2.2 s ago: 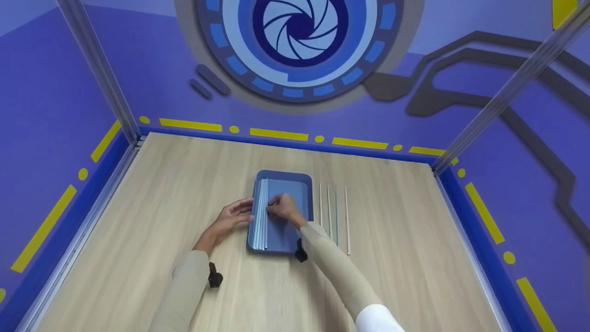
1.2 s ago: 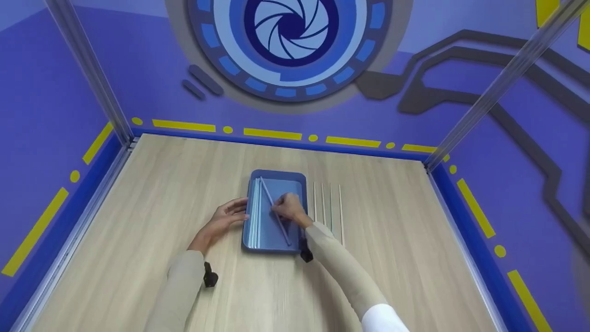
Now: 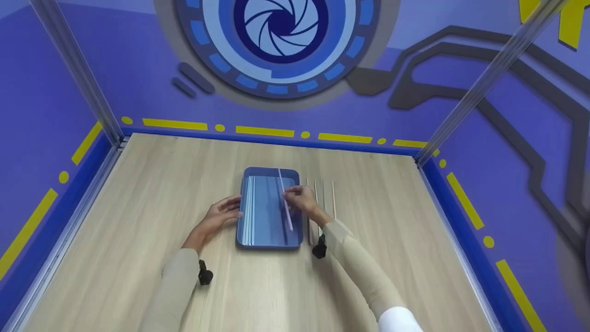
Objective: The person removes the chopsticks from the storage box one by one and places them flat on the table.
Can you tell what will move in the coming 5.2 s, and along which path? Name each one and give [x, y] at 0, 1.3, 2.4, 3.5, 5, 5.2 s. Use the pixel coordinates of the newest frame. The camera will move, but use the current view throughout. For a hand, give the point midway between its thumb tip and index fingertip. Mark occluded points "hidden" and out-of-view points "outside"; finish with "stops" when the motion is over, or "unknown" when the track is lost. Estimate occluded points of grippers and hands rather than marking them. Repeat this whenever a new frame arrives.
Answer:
lavender chopstick: [285, 199] [333, 207] [345, 213] stops
right hand: [287, 198] [338, 200] [347, 212] [337, 196] [262, 206] [258, 209]

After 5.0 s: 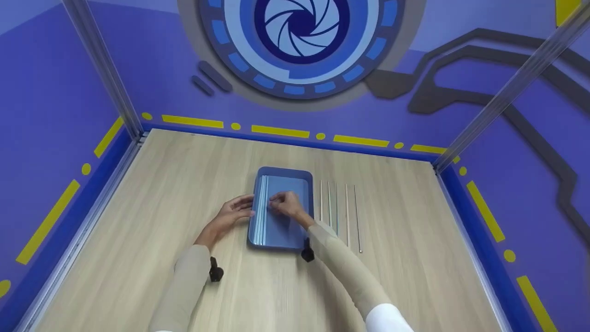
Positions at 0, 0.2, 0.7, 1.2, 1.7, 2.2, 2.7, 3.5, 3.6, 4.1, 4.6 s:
light blue chopstick: [265, 210] [265, 210] [265, 210] [270, 211] [273, 210] [279, 203] [289, 194] [317, 198] [322, 199] [349, 205] [368, 212]
right hand: [274, 206] [270, 209] [270, 211] [274, 214] [276, 212] [282, 204] [293, 195] [320, 198] [325, 199] [351, 204] [371, 212]

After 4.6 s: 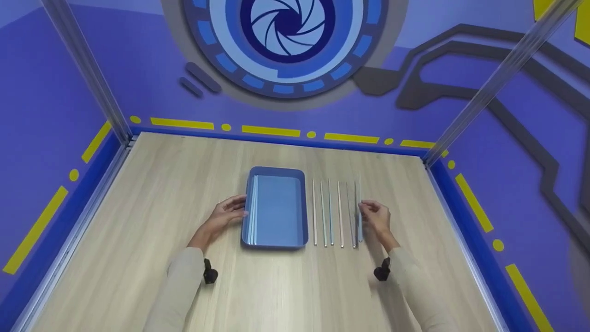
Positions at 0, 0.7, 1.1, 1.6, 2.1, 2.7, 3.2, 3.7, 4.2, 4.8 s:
pale blue chopstick: [256, 209] [256, 209] [256, 209] [256, 209] [256, 209] [256, 209] [256, 209] [256, 209] [257, 211] [271, 209]
right hand: [363, 208] [364, 214] [363, 216] [363, 213] [347, 199] [296, 193] [273, 205] [261, 211] [263, 213] [275, 211]

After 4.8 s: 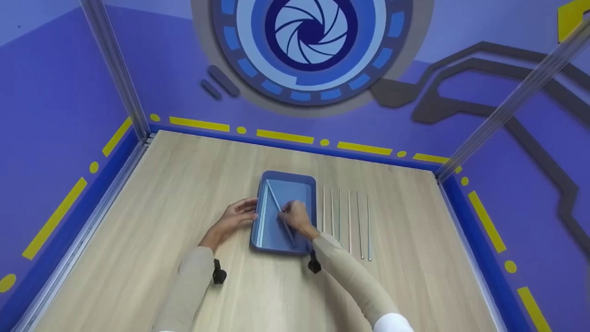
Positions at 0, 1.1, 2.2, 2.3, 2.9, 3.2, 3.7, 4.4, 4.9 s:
pale blue chopstick: [281, 213] [293, 202] [351, 202] [358, 205] [381, 214] [383, 220] [381, 226] stops
right hand: [285, 216] [296, 204] [353, 202] [360, 204] [383, 212] [385, 218] [384, 226] stops

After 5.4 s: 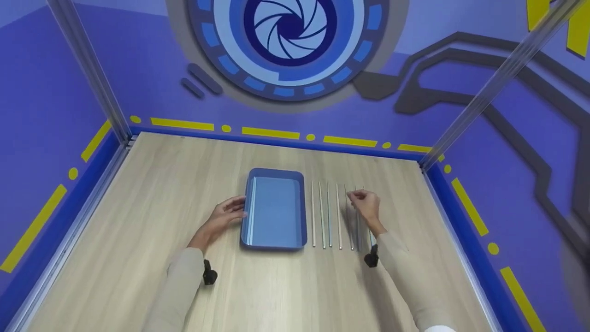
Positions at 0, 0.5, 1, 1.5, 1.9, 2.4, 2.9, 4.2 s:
pale green chopstick: [252, 211] [252, 211] [252, 211] [252, 211] [254, 211] [263, 211] [270, 211] [293, 202]
right hand: [351, 197] [308, 194] [272, 209] [260, 211] [260, 211] [268, 215] [273, 213] [296, 202]

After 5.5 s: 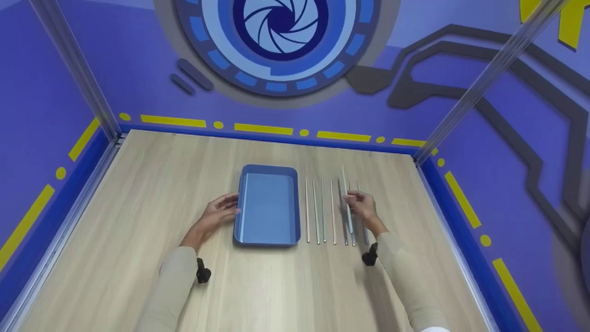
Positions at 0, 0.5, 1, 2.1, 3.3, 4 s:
pale green chopstick: [348, 200] [367, 207] [371, 215] stops
right hand: [349, 198] [368, 206] [373, 213] [362, 199] [260, 199] [251, 205]

